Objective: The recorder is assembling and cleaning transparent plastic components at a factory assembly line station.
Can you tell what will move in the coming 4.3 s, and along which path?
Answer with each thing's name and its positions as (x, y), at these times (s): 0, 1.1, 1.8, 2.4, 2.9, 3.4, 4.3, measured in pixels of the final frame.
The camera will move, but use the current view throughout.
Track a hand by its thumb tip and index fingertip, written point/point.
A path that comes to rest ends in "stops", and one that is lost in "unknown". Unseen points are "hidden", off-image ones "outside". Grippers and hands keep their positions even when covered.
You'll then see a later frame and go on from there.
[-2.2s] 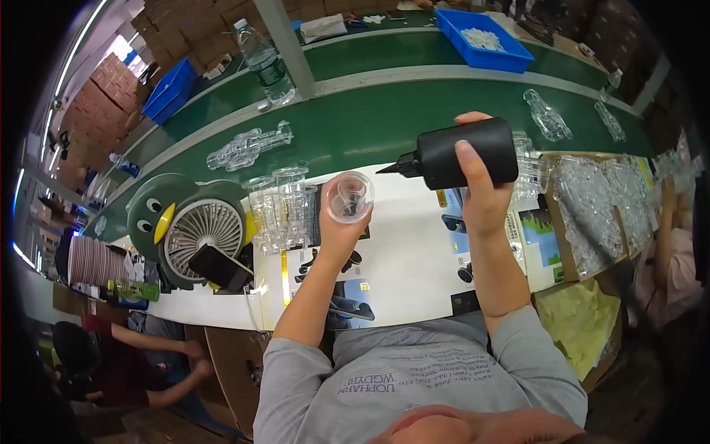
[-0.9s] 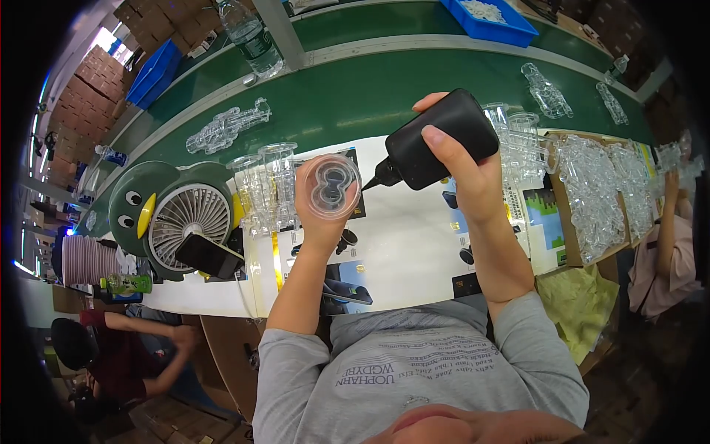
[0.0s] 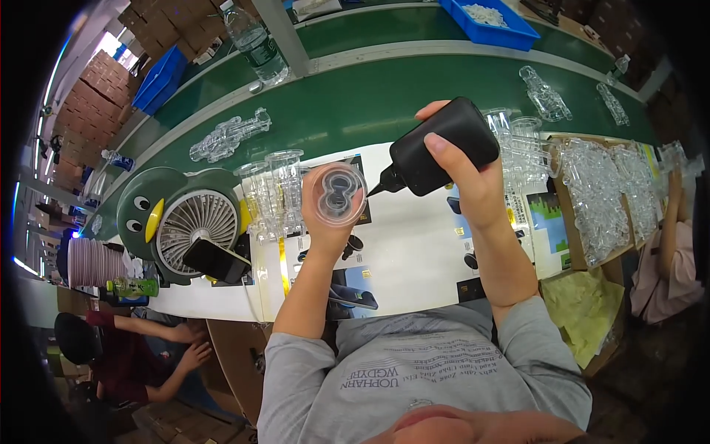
black glue bottle: (440, 148) (448, 140) (452, 137) (459, 130) (455, 127) (448, 132) (449, 133)
clear plastic figure legs with round flange: (337, 194) (339, 195) (349, 193) (363, 179) (359, 175) (346, 171) (340, 173)
left hand: (362, 191)/(337, 168) (365, 193)/(341, 168) (369, 195)/(353, 170) (382, 195)/(360, 162) (377, 189)/(354, 156) (352, 185)/(333, 156) (334, 180)/(324, 153)
right hand: (434, 143)/(424, 117) (441, 133)/(432, 109) (447, 131)/(439, 105) (461, 113)/(453, 92) (455, 109)/(448, 89) (442, 118)/(440, 99) (439, 123)/(432, 104)

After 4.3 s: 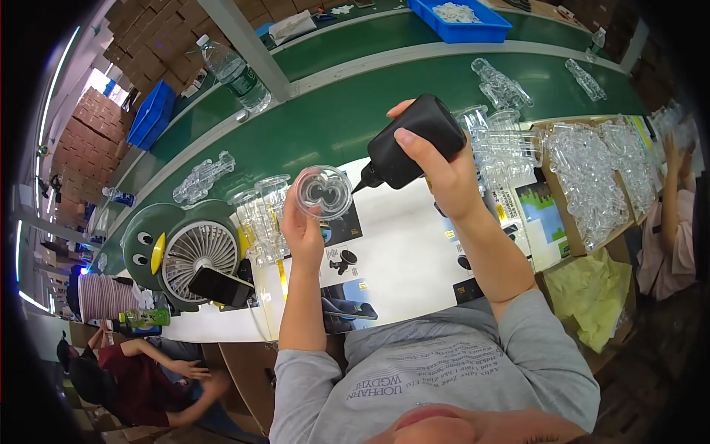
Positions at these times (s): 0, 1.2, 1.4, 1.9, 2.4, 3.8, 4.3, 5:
black glue bottle: (414, 142) (429, 141) (430, 140) (431, 139) (434, 137) (423, 152) (418, 157) (407, 166)
clear plastic figure legs with round flange: (324, 193) (325, 209) (327, 211) (331, 215) (335, 221) (355, 251) (359, 258) (366, 264)
left hand: (320, 201)/(307, 176) (316, 210)/(316, 186) (316, 210)/(318, 187) (319, 212)/(322, 189) (326, 218)/(334, 195) (345, 248)/(361, 230) (349, 253)/(367, 240) (356, 260)/(374, 246)
right hand: (402, 134)/(395, 116) (407, 129)/(398, 114) (408, 130)/(399, 115) (413, 128)/(400, 114) (413, 125)/(402, 111) (400, 143)/(385, 130) (396, 151)/(380, 137) (386, 160)/(373, 149)

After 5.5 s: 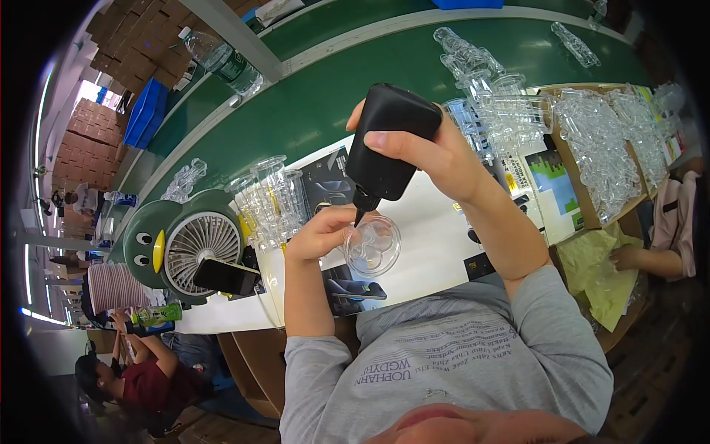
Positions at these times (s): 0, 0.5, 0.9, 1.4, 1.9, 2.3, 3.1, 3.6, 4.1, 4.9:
black glue bottle: (390, 143) (394, 138) (398, 100) (344, 159) (347, 181) stops
clear plastic figure legs with round flange: (372, 244) (366, 245) (356, 234) (341, 214) (335, 161) (337, 163) (431, 28) (436, 30) (425, 35) (425, 63)
clear plastic figure torso with arms: (467, 54) (467, 54) (467, 54) (467, 54) (467, 54) (467, 54) (467, 54) (467, 54) (467, 54) (330, 112)
left hand: (356, 237)/(372, 222) (356, 240)/(374, 223) (342, 229)/(367, 213) (324, 204)/(356, 188) (294, 179)/(309, 140) (326, 169)/(313, 150) (233, 128)/(234, 112) (222, 129)/(222, 118) (245, 115)/(246, 104) (284, 136)/(268, 48)
right hand: (374, 140)/(358, 130) (380, 133)/(363, 122) (398, 90)/(388, 72) (358, 177)/(338, 162) (355, 136)/(343, 128) (351, 205)/(333, 143) (410, 34)/(416, 31) (417, 37)/(425, 39) (419, 24)/(412, 27) (443, 63)/(393, 51)

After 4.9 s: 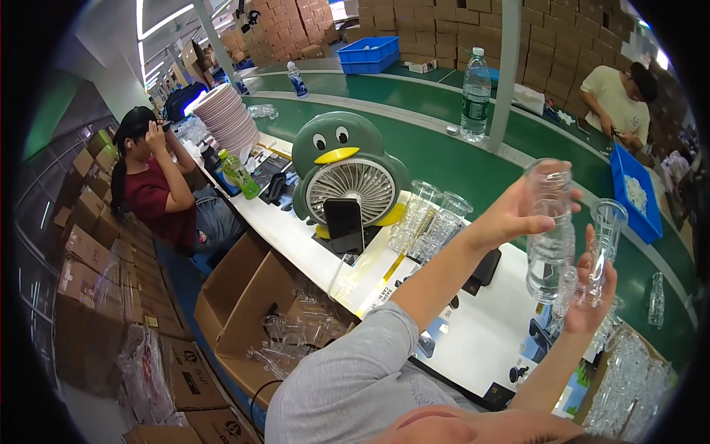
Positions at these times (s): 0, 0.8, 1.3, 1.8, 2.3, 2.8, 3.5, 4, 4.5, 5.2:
clear plastic figure legs with round flange: (599, 253) (573, 269) (547, 261) (546, 263) (547, 265) (547, 267) (545, 266) (526, 293) (486, 301) (499, 286)
clear plastic figure torso with arms: (550, 231) (486, 170) (497, 182) (497, 186) (501, 189) (500, 189) (500, 190) (491, 212) (486, 242) (504, 233)
left hand: (552, 228)/(565, 167) (448, 133)/(469, 128) (460, 138)/(472, 129) (466, 139)/(475, 128) (471, 141)/(481, 129) (472, 143)/(483, 130) (472, 141)/(486, 128) (452, 180)/(463, 115) (355, 221)/(378, 114) (405, 172)/(428, 115)
right hand: (608, 262)/(590, 228) (558, 294)/(574, 259) (534, 279)/(556, 262) (534, 280)/(556, 263) (535, 281)/(556, 262) (534, 282)/(557, 261) (536, 281)/(556, 261) (517, 313)/(532, 276) (484, 318)/(500, 277) (486, 306)/(508, 271)

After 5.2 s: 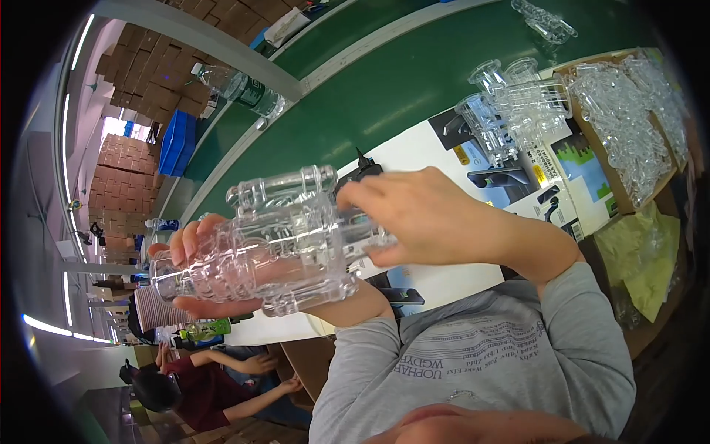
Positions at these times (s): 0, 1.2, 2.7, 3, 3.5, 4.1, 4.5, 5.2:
clear plastic figure legs with round flange: (367, 231) (370, 219) (309, 275) (328, 228) (341, 211) (335, 215) (337, 213) (315, 201)
clear plastic figure torso with arms: (257, 253) (242, 234) (235, 261) (245, 235) (248, 224) (248, 226) (248, 219) (252, 230)
left hand: (181, 308)/(154, 251) (176, 257)/(176, 228) (172, 284)/(161, 240) (176, 249)/(183, 222) (176, 236)/(191, 210) (180, 236)/(192, 209) (181, 229)/(196, 204) (196, 285)/(165, 240)
right hand: (380, 255)/(357, 212) (400, 251)/(360, 192) (374, 290)/(334, 279) (379, 250)/(346, 199) (384, 231)/(354, 180) (377, 232)/(349, 184) (376, 231)/(350, 185) (382, 221)/(327, 168)

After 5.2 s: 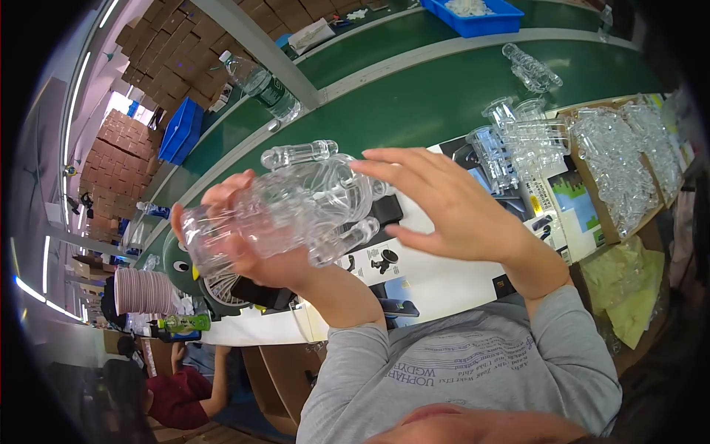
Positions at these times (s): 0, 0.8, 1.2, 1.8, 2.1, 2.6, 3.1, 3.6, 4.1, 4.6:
black glue bottle: (386, 208) (386, 208) (386, 208) (386, 208) (386, 208) (386, 208) (386, 208) (386, 208) (386, 203) (419, 84)
clear plastic figure legs with round flange: (353, 191) (344, 130) (399, 102) (398, 110) stops
clear plastic figure torso with arms: (272, 215) (249, 159) (330, 131) (331, 139) (342, 136) stops
second clear plastic figure legs with round flange: (538, 140) (538, 140) (538, 140) (538, 140) (538, 140) (535, 139) (502, 134) (351, 122) (265, 152) (298, 140)
left hand: (215, 255)/(179, 207) (186, 287)/(163, 262) (191, 328)/(174, 320) (189, 317)/(174, 315) (189, 309)/(177, 307) (200, 282)/(192, 275) (395, 126)/(401, 118) (335, 117)/(350, 87) (253, 143)/(257, 115) (290, 130)/(269, 111)
right hand: (401, 224)/(365, 164) (355, 126)/(329, 94) (383, 121)/(356, 105) (379, 141)/(355, 124) (464, 119)/(458, 101) (529, 151)/(522, 123) (511, 121)/(502, 106) (403, 158)/(382, 162) (388, 196)/(371, 201) (404, 109)/(412, 79)

